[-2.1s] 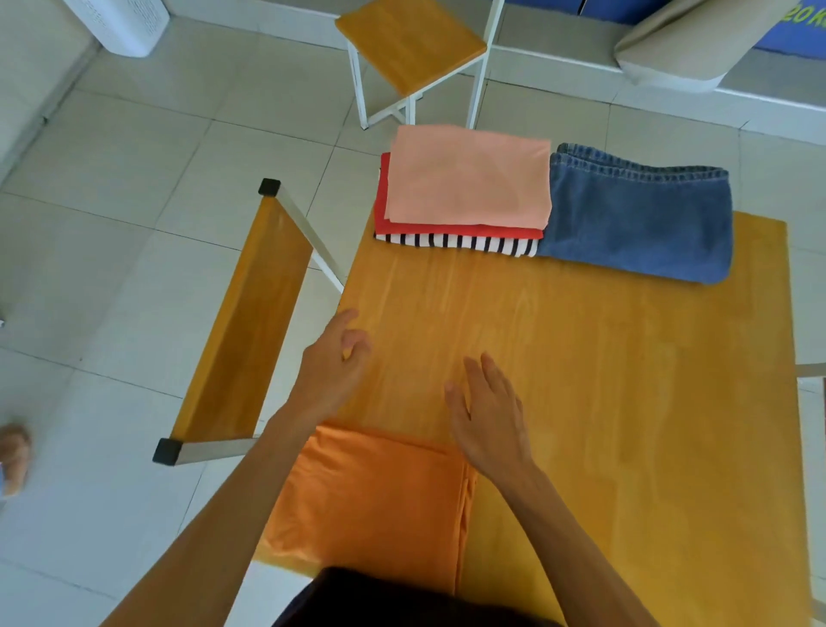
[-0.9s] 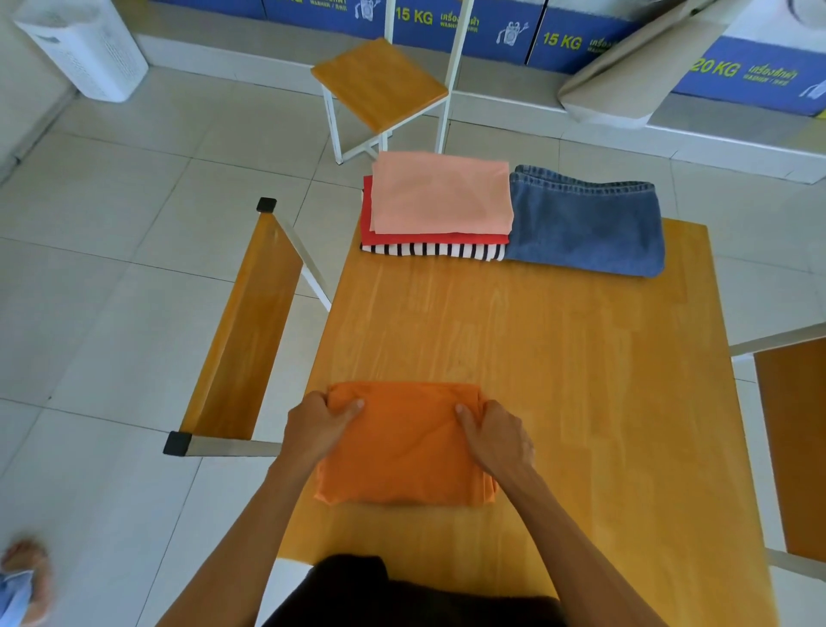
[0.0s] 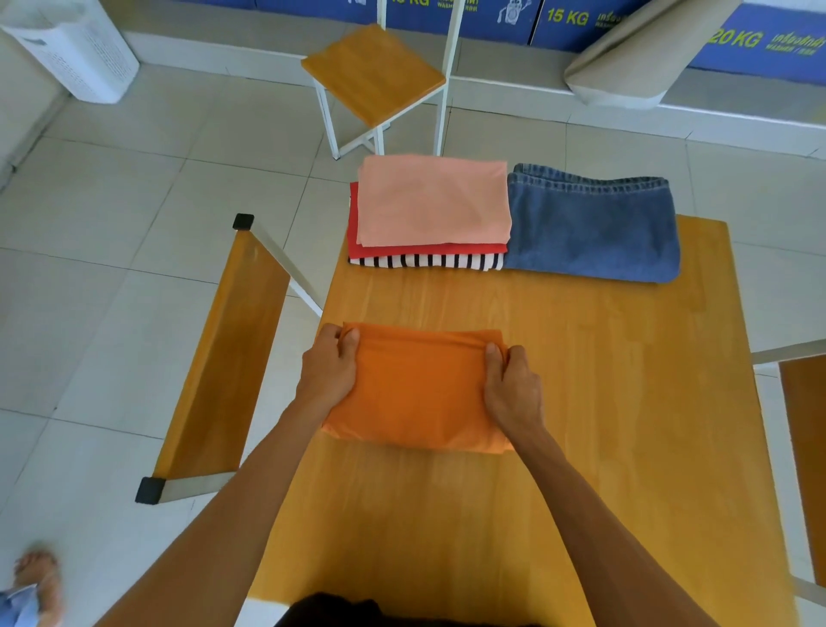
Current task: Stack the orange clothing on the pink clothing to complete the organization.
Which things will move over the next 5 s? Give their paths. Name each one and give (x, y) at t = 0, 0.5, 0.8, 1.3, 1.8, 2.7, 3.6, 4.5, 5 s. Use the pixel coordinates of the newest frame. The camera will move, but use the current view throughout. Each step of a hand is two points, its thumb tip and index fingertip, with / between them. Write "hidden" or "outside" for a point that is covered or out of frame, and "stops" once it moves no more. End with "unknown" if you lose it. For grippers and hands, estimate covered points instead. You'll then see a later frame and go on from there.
folded orange clothing: (418, 388) (440, 189) (437, 184) (430, 190) (435, 190) (431, 192) (434, 187) (435, 187) (432, 195)
left hand: (355, 327)/(347, 329) (371, 131)/(361, 139) (380, 140)/(366, 156) (375, 146)/(359, 153) (409, 138)/(405, 123) (369, 179)/(351, 212) (378, 167)/(362, 185) (383, 185)/(367, 211) (373, 195)/(355, 219)
right hand: (493, 345)/(496, 368) (515, 144)/(516, 168) (499, 156)/(507, 172) (498, 167)/(505, 181) (475, 139)/(482, 115) (488, 181)/(503, 222) (489, 189)/(501, 219) stops

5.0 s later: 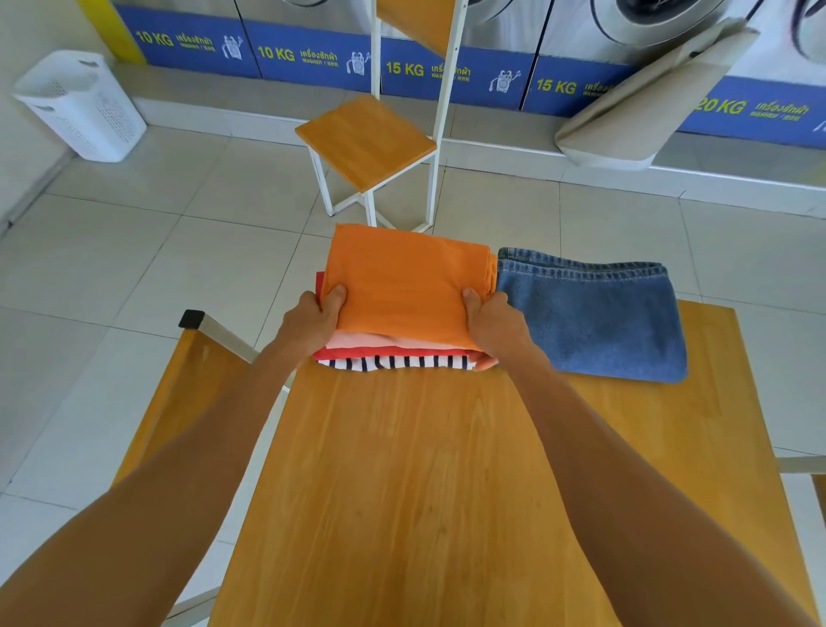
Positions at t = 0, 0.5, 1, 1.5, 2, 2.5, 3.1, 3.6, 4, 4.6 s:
left hand: (343, 286)/(326, 306) (335, 261)/(345, 274) (335, 247)/(329, 260) (360, 242)/(342, 241) (334, 257)/(312, 260) (333, 235)/(322, 238) (391, 267)/(395, 250) (344, 259)/(325, 243) (388, 266)/(380, 242) (365, 262)/(359, 245)
right hand: (470, 286)/(485, 307) (480, 272)/(479, 277) (475, 272)/(494, 271) (474, 281)/(478, 289) (488, 274)/(482, 280) (482, 250)/(481, 257) (472, 244)/(471, 227) (483, 266)/(501, 252) (421, 273)/(432, 245) (427, 274)/(456, 246)

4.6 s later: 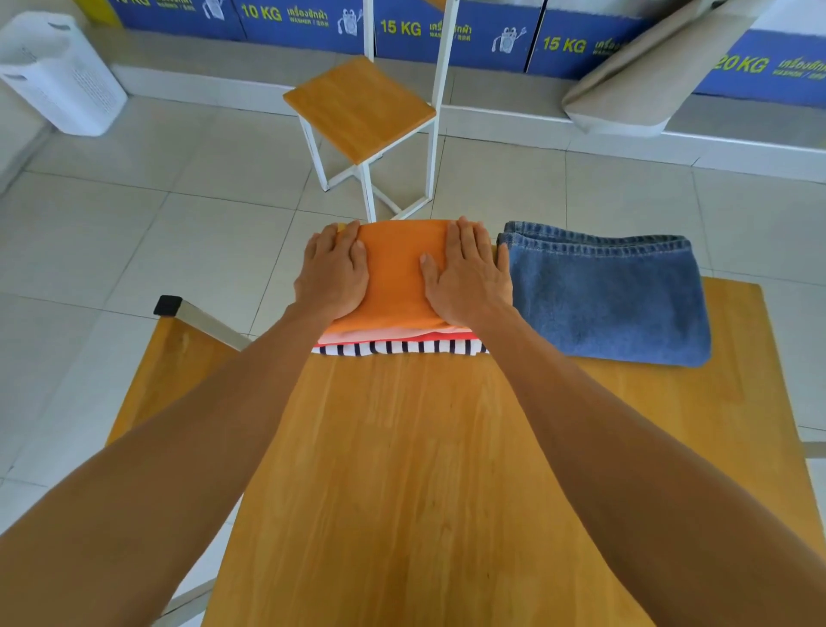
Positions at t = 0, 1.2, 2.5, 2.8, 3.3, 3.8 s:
left hand: (357, 240)/(351, 221) (362, 242)/(353, 227) (349, 224)/(337, 215) (395, 239)/(390, 219) (340, 242)/(321, 220) (296, 274)/(302, 298)
right hand: (426, 252)/(458, 221) (424, 252)/(458, 224) (475, 237)/(491, 222) (409, 252)/(412, 221) (432, 248)/(459, 219) (479, 279)/(490, 263)

